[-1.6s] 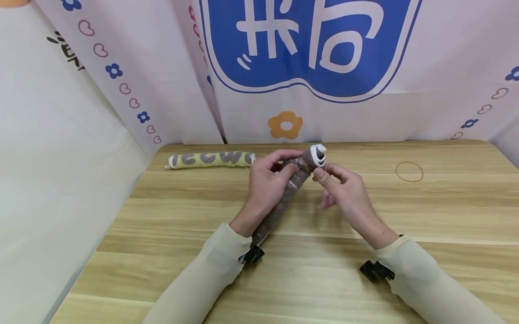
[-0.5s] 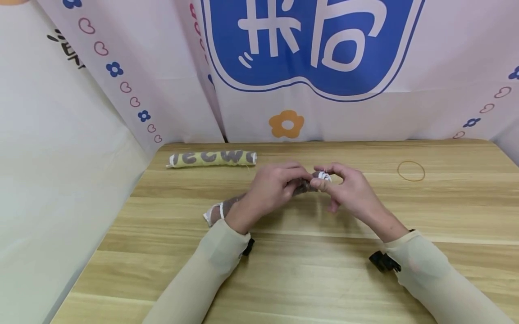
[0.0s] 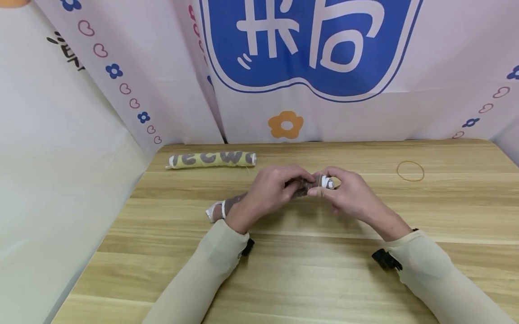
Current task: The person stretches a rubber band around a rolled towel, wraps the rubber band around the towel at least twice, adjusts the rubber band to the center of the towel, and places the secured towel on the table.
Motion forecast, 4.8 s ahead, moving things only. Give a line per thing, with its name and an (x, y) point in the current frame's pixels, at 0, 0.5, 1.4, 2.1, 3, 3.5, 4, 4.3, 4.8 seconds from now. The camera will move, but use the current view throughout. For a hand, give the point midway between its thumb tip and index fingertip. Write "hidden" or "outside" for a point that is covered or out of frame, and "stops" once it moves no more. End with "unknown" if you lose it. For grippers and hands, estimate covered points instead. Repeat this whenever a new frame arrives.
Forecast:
brown rolled towel with white trim: (272, 198) (273, 199) (280, 197) (281, 201) (288, 203) (291, 209) (290, 208) (290, 211) (289, 213)

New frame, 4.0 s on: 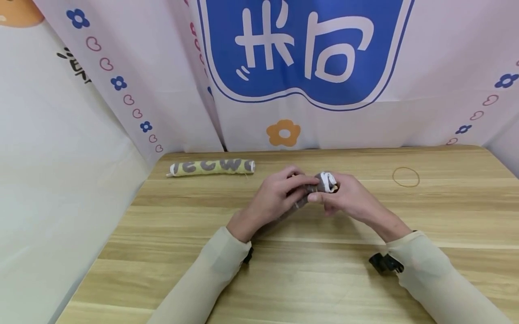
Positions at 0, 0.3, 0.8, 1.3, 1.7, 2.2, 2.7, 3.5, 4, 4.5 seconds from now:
tan rubber band: hidden hidden hidden (308, 189) (309, 189) (307, 186) (302, 179) (298, 175) (299, 175) (302, 172)
left hand: (306, 186) (305, 190) (302, 191) (300, 186) (300, 185) (297, 182) (290, 174) (284, 169) (286, 169) (289, 168)
right hand: (302, 192) (300, 195) (298, 198) (300, 195) (302, 197) (299, 198) (297, 193) (294, 190) (300, 184) (301, 178)

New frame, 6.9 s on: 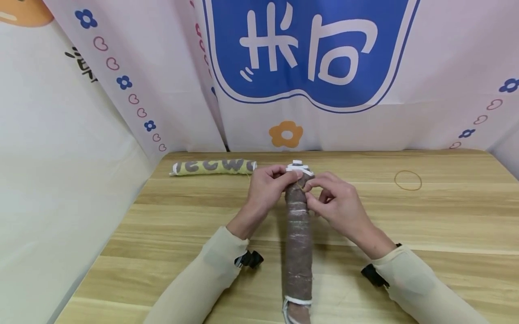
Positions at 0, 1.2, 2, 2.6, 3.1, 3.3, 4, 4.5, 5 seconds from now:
tan rubber band: (299, 187) (299, 184) (300, 193) (299, 195) (297, 192) (297, 190) (298, 182) (299, 187) (306, 197)
left hand: (291, 176) (293, 171) (291, 172) (285, 168) (287, 168) (285, 168) (285, 167) (291, 173) (295, 176)
right hand: (300, 194) (297, 188) (298, 201) (297, 204) (294, 202) (293, 199) (298, 189) (295, 191) (301, 201)

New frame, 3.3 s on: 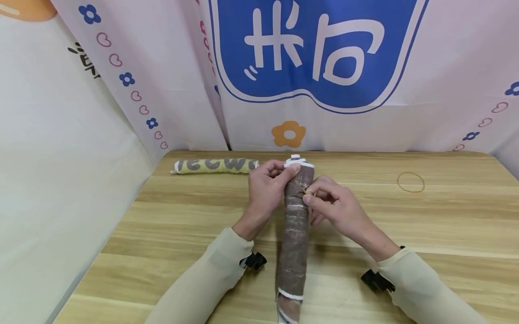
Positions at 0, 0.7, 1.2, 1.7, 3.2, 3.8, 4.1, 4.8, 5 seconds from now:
tan rubber band: (301, 191) (302, 182) (302, 187) (310, 198) (309, 201) (311, 201) (311, 198) (304, 197) (300, 199)
left hand: (288, 168) (289, 167) (294, 173) (298, 176) (298, 178) (296, 176) (299, 175) (297, 182) (291, 179)
right hand: (297, 200) (302, 189) (299, 192) (304, 202) (301, 206) (306, 209) (306, 205) (297, 205) (294, 206)

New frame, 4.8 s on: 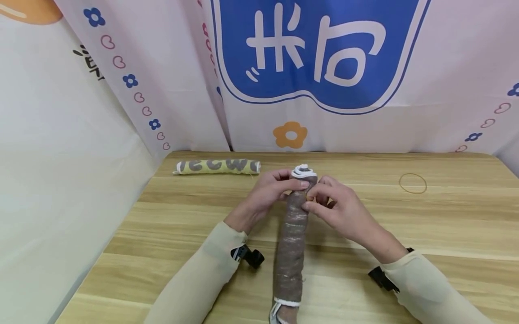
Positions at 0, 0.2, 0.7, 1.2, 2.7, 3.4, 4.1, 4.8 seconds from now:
brown rolled towel with white trim: (293, 239) (292, 236) (294, 234) (296, 233) (323, 232) (319, 234) (323, 230) (326, 233)
left hand: (298, 182) (293, 179) (290, 175) (286, 171) (299, 175) (293, 178) (296, 179) (297, 178)

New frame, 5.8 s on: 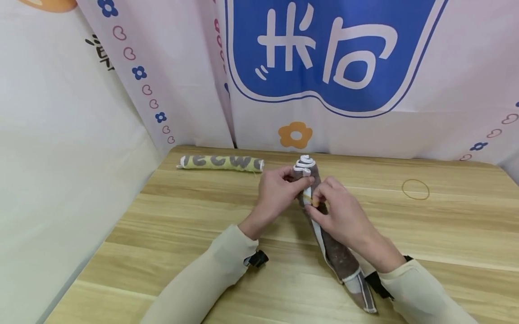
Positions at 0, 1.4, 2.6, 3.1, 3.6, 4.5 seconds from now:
brown rolled towel with white trim: (330, 236) (323, 221) (325, 232) (326, 240) (322, 241) (313, 233)
tan rubber band: (309, 200) (311, 184) (313, 188) (315, 194) (316, 199) (307, 200)
right hand: (304, 207) (307, 187) (313, 193) (314, 198) (316, 204) (312, 213)

